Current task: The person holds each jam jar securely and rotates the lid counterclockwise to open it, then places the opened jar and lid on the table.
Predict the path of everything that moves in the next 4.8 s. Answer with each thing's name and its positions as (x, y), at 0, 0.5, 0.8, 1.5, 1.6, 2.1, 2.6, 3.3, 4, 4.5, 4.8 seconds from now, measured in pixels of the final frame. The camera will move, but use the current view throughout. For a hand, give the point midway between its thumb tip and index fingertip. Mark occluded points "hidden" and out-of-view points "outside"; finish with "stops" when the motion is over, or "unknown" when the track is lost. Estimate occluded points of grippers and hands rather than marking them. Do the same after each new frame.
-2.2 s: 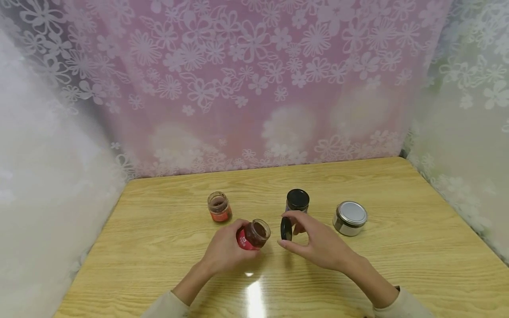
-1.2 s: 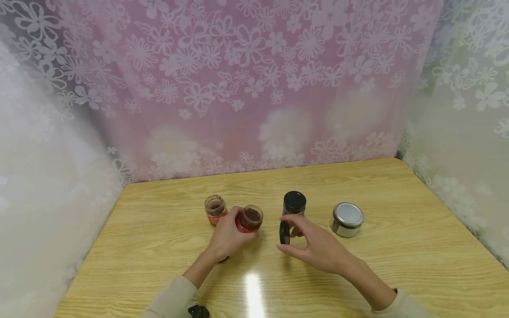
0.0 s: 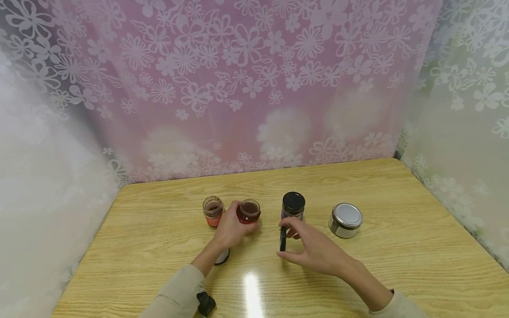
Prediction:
black lid with white lining: (283, 239) (280, 239) (279, 239) (278, 238) (279, 238) (270, 239) (259, 243) (252, 246) stops
left hand: (258, 213) (259, 212) (257, 206) (253, 211) (252, 218) (246, 241) (243, 250) unknown
right hand: (283, 239) (282, 239) (281, 238) (281, 237) (282, 238) (273, 239) (263, 243) (259, 247) (259, 247) (275, 245) (297, 225)

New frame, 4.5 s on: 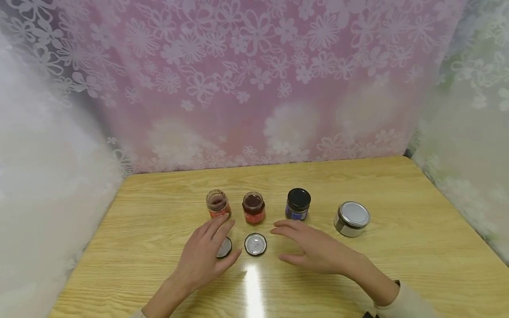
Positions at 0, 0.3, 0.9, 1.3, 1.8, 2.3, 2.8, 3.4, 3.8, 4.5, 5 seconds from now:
left hand: (244, 234) (252, 229) (272, 220) (284, 216) (292, 216) (292, 221) (293, 213) (302, 208) (305, 207) (306, 208) (306, 215)
right hand: (280, 243) (303, 224) (331, 205) (341, 206) unknown

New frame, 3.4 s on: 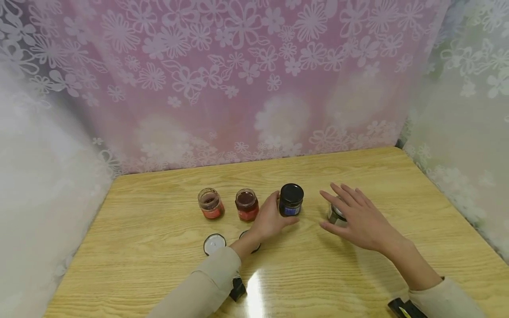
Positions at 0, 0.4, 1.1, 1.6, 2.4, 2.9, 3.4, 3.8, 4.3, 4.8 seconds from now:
jam jar with blue label: (290, 203) (291, 202) (290, 203) (289, 208) (291, 226) (290, 231) (290, 234) (290, 236) (285, 221) (287, 207)
black lid with white lining: (292, 193) (292, 193) (292, 193) (293, 199) (303, 221) (302, 226) (305, 229) (308, 224) (317, 223) (314, 227)
left hand: (295, 203) (298, 203) (300, 204) (299, 210) (299, 227) (297, 234) (299, 240) (296, 241) (291, 226) (294, 211)

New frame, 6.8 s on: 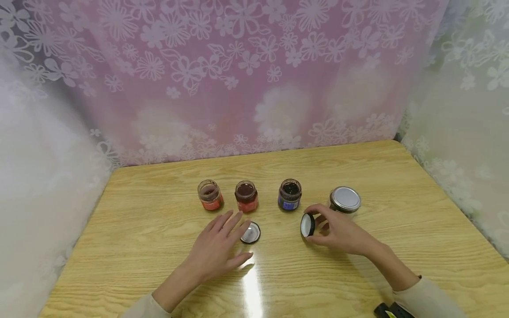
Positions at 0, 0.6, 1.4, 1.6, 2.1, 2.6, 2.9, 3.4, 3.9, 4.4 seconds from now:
black lid with white lining: (307, 225) (297, 228) (290, 232) stops
right hand: (310, 225) (301, 228) (297, 234) (296, 234) (299, 231) (316, 217) (330, 207) (354, 201) (364, 201) (367, 203)

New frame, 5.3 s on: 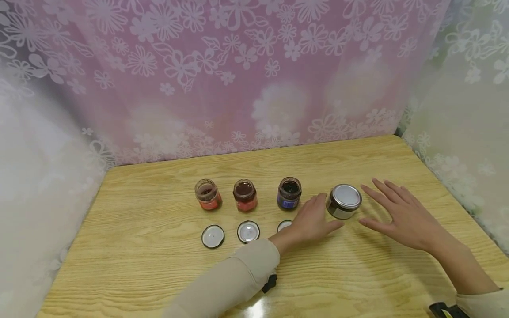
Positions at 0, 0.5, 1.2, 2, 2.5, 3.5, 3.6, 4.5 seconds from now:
wide jam jar with black-and-white label: (343, 206) (343, 204) (344, 203) (341, 201) (343, 200) (315, 220) (311, 222) (291, 231)
silver lid: (346, 196) (346, 196) (347, 196) (344, 192) (349, 192) (325, 219) (321, 220) (303, 230)
left hand: (340, 208) (346, 204) (350, 203) (349, 198) (351, 199) (322, 222) (318, 224) (298, 230)
right hand: (367, 204) (367, 205) (366, 207) (378, 204) (380, 202) (349, 208) (344, 210) (303, 224)

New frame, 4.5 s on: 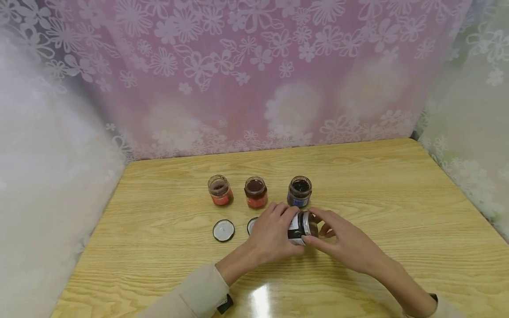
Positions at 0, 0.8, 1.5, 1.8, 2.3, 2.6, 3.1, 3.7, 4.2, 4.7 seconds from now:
wide jam jar with black-and-white label: (299, 228) (297, 234) (296, 234) (297, 237) (295, 236) (296, 238) (297, 240) (299, 238) (298, 233) (312, 228)
silver lid: (311, 227) (310, 233) (311, 230) (312, 231) (308, 233) (311, 236) (312, 237) (320, 236) (337, 225) (354, 221)
left hand: (306, 228) (306, 239) (309, 237) (310, 241) (305, 237) (307, 240) (308, 242) (307, 240) (306, 233) (319, 228)
right hand: (312, 222) (308, 233) (308, 223) (308, 225) (308, 227) (308, 232) (311, 236) (321, 235) (340, 224) (357, 219)

